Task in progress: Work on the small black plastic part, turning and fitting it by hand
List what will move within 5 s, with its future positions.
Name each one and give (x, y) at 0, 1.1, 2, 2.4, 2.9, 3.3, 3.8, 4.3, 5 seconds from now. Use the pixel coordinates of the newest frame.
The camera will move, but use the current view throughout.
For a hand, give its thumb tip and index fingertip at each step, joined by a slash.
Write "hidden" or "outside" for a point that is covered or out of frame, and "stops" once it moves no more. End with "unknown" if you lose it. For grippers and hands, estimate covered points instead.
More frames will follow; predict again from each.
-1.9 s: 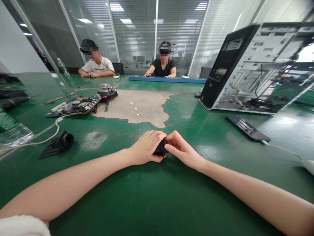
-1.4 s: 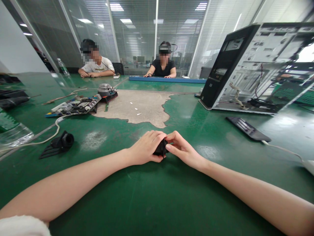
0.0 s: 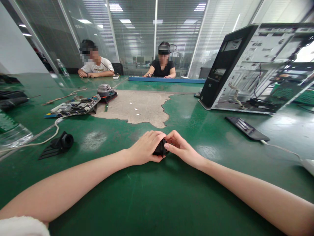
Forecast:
left hand: (162, 155)/(167, 139) (162, 155)/(167, 140) (164, 161)/(167, 140) stops
right hand: (166, 145)/(167, 142) (165, 153)/(167, 144) (167, 152)/(166, 145) (167, 156)/(166, 146) (166, 154)/(166, 144) (166, 152)/(166, 144) (166, 154)/(166, 145) stops

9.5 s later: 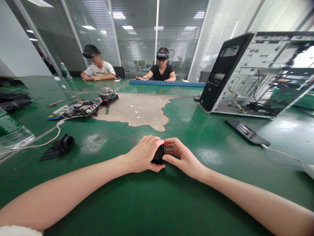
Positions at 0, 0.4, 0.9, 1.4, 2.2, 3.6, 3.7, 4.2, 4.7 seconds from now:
black plastic threaded housing: (158, 155) (157, 155) (157, 155) (157, 155) (157, 155) (157, 155) (157, 155) (157, 155) (148, 166)
black plastic ring nut: (164, 153) (164, 153) (164, 153) (164, 153) (164, 153) (164, 153) (164, 153) (164, 153) (166, 163)
left hand: (163, 166)/(165, 145) (162, 165)/(165, 144) (162, 165)/(165, 144) (162, 165)/(164, 144) (162, 165)/(165, 144) (162, 165)/(165, 144) (162, 165)/(165, 144) (162, 165)/(165, 144) (150, 176)/(155, 153)
right hand: (165, 157)/(164, 146) (166, 158)/(165, 151) (165, 159)/(164, 149) (165, 159)/(164, 148) (166, 160)/(164, 149) (166, 158)/(165, 150) (165, 158)/(164, 147) (167, 159)/(167, 152) (169, 170)/(165, 156)

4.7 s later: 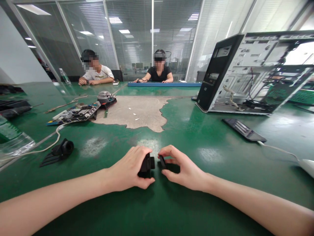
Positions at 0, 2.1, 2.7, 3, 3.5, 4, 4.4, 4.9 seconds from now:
black plastic threaded housing: (146, 167) (59, 174) (160, 153) (158, 151) stops
black plastic ring nut: (162, 163) (157, 166) (166, 149) (164, 149) (163, 149) (164, 149) (164, 149) (164, 146)
left hand: (148, 177)/(152, 154) (74, 172)/(77, 161) (164, 158)/(173, 139) (163, 159)/(167, 142) (163, 158)/(165, 140) (164, 159)/(166, 141) (163, 158)/(167, 140) (163, 156)/(166, 140)
right hand: (165, 170)/(161, 156) (157, 169)/(156, 165) (165, 149)/(166, 143) (162, 153)/(164, 146) (163, 151)/(164, 145) (165, 152)/(166, 146) (164, 153)/(164, 146) (164, 150)/(165, 143)

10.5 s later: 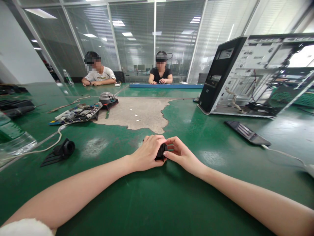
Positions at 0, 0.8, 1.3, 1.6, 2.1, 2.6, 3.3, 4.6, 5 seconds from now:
right hand: (164, 153)/(166, 145) (164, 157)/(165, 147) (164, 155)/(165, 146) (165, 157)/(168, 148) (164, 159)/(167, 147) (164, 156)/(165, 146) (165, 158)/(166, 147) (164, 157)/(166, 147) (164, 155)/(165, 145)

